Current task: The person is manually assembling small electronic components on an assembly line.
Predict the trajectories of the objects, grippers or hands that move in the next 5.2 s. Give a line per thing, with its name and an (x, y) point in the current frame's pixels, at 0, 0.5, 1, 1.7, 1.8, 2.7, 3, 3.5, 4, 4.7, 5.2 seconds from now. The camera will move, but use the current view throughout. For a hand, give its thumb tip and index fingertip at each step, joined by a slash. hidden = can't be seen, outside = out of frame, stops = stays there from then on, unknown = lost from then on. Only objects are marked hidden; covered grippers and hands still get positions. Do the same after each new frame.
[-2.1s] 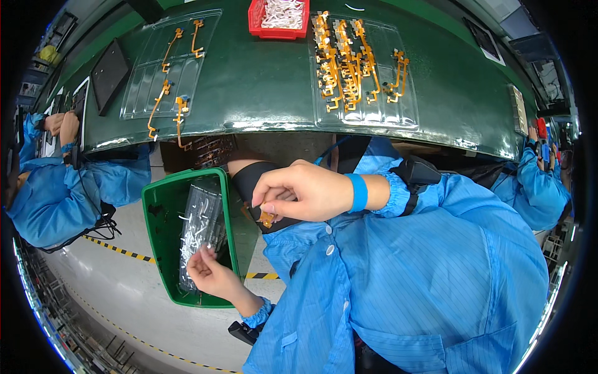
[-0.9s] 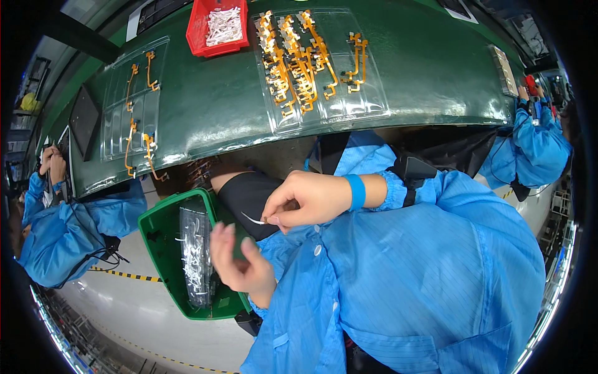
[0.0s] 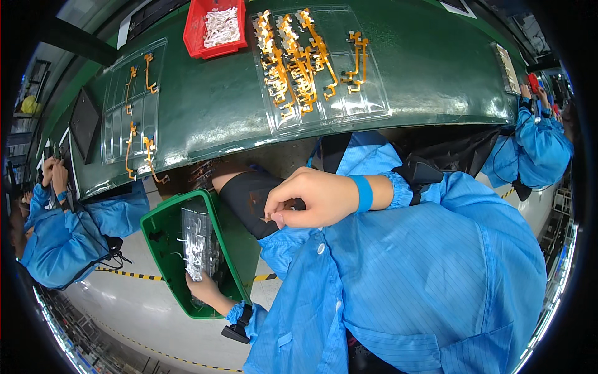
orange flex cable: (264, 219) (279, 217) (282, 209) (275, 215) (275, 214) (277, 233) (277, 219) (280, 202) (257, 211) (113, 139) (117, 142)
left hand: (194, 269)/(186, 271) (251, 229)/(256, 207) (260, 221)/(265, 209) (266, 222)/(258, 214) (271, 221)/(267, 212) (267, 238)/(268, 229) (254, 227)/(256, 221) (240, 230)/(231, 218) (250, 215)/(249, 212) (108, 139)/(112, 136) (111, 134)/(110, 133)
right hand: (282, 221)/(274, 218) (291, 220)/(285, 219) (306, 209)/(298, 207) (282, 217)/(280, 217) (282, 219)/(279, 218) (277, 235)/(282, 238) (296, 222)/(293, 222) (283, 196)/(278, 196) (254, 210)/(233, 188) (318, 137)/(318, 134) (339, 137)/(337, 136)

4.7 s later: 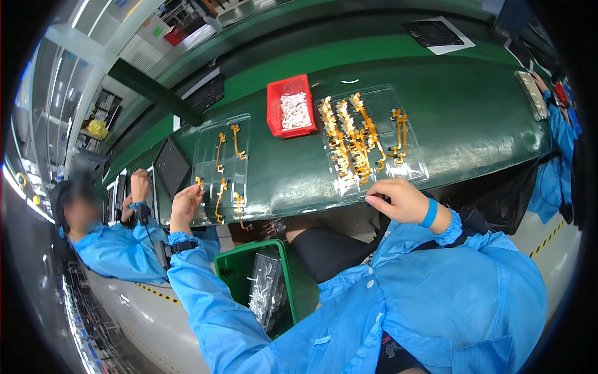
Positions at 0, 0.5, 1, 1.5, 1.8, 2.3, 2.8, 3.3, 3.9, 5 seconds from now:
orange flex cable: (398, 134) (398, 134) (398, 134) (397, 133) (400, 134) (417, 132) (383, 211) (301, 288) (293, 293) (296, 281)
left hand: (196, 186)/(199, 184) (197, 182)/(196, 181) (395, 168)/(396, 156) (389, 148)/(385, 147) (394, 142)/(389, 144) (401, 144)/(404, 142) (347, 228)/(349, 227) (298, 286)/(293, 288) (290, 294)/(289, 295) (299, 282)/(295, 284)
right hand: (371, 201)/(371, 199) (386, 201)/(385, 200) (411, 169)/(407, 152) (409, 170)/(402, 144) (408, 166)/(404, 131) (424, 147)/(416, 126) (397, 201)/(387, 209) (303, 283)/(306, 284) (291, 284)/(296, 290) (293, 274)/(295, 278)

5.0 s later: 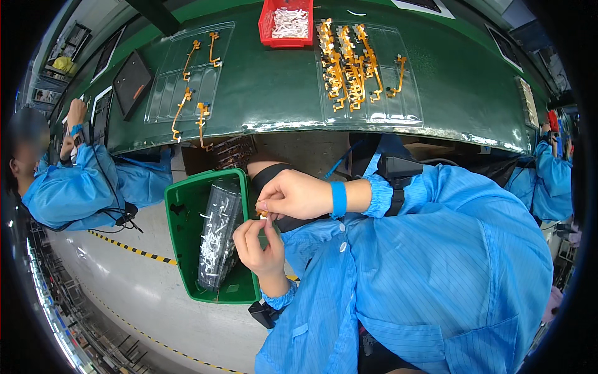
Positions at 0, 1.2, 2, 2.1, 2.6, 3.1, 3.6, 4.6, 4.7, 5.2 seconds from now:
orange flex cable: (263, 216) (272, 212) (288, 208) (288, 200) (278, 204) (275, 198) (291, 199) (293, 200) (293, 200) (282, 197)
left hand: (266, 220)/(261, 221) (262, 217)/(267, 213) (276, 208)/(277, 207) (269, 209)/(264, 203) (268, 213)/(266, 204) (217, 230)/(205, 227) (275, 206)/(279, 205) (288, 207)/(284, 198) (287, 206)/(284, 197) (217, 231)/(211, 229)
right hand: (261, 208)/(261, 213) (272, 201)/(271, 209) (298, 211)/(294, 212) (297, 206)/(292, 205) (294, 207)/(290, 205) (290, 194)/(288, 201) (306, 191)/(303, 198) (301, 201)/(298, 205) (301, 202)/(297, 205) (296, 201)/(291, 201)

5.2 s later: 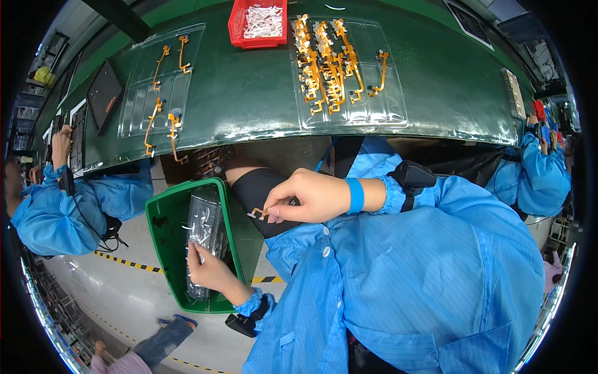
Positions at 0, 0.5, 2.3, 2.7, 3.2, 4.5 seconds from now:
orange flex cable: (260, 214) (251, 223) (274, 193) (280, 195) (272, 169) (128, 135)
left hand: (200, 245)/(194, 244) (240, 229)/(247, 220) (266, 201)/(261, 194) (252, 210)/(253, 204) (230, 238)/(235, 234) (130, 125)/(133, 128)
right hand: (276, 216)/(270, 215) (271, 222)/(265, 222) (280, 203)/(281, 201) (281, 204)/(278, 204) (274, 185)/(267, 182) (309, 177)/(304, 174)

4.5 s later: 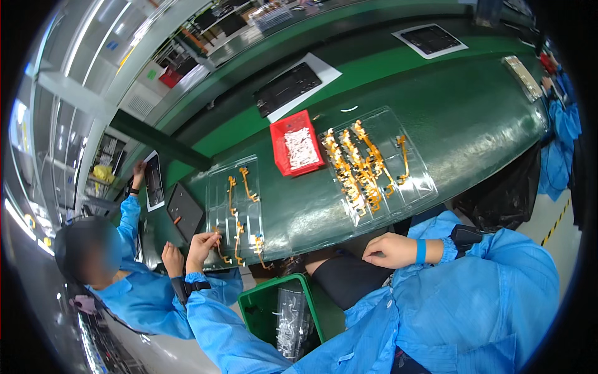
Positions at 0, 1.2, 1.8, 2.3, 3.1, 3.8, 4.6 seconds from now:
orange flex cable: (219, 246) (253, 219) hidden hidden hidden hidden hidden
orange flex cable: (406, 159) (406, 159) (402, 166) (386, 250) (347, 293) (386, 228) (388, 212)
orange flex cable: (261, 252) (261, 252) (261, 252) (261, 252) (261, 252) (257, 242) (246, 226)
left hand: (217, 236)/(220, 238) (383, 212)/(378, 203) (403, 177)/(401, 172) (361, 273)/(369, 272) (306, 309)/(304, 303) (258, 243)/(254, 246) (245, 222)/(245, 224)
right hand: (370, 261)/(367, 259) (413, 192)/(410, 169) (417, 189)/(414, 169) (406, 234)/(385, 246) (357, 282)/(349, 279) (390, 222)/(384, 220) (395, 204)/(388, 202)

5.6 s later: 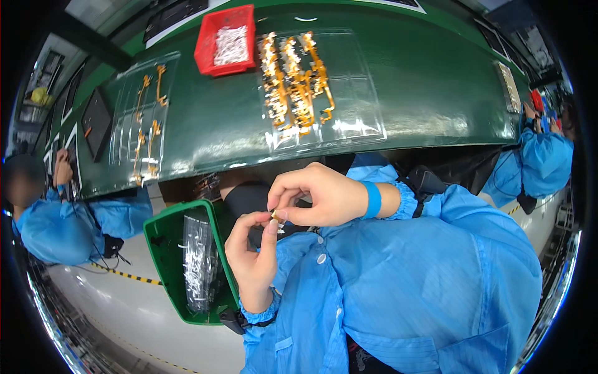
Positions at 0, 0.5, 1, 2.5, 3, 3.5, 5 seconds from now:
orange flex cable: (278, 219) (230, 262) (197, 270) (210, 277) (210, 270) (221, 267) (213, 263)
left hand: (274, 220)/(269, 219) (228, 263)/(224, 265) (195, 297)/(190, 297) (207, 280)/(206, 281) (209, 279)/(204, 270) (221, 268)/(223, 267) (203, 289)/(199, 291)
right hand: (283, 215)/(277, 209) (228, 258)/(229, 254) (196, 268)/(196, 264) (209, 275)/(206, 271) (207, 271)/(205, 267) (220, 267)/(227, 269) (218, 264)/(220, 263)

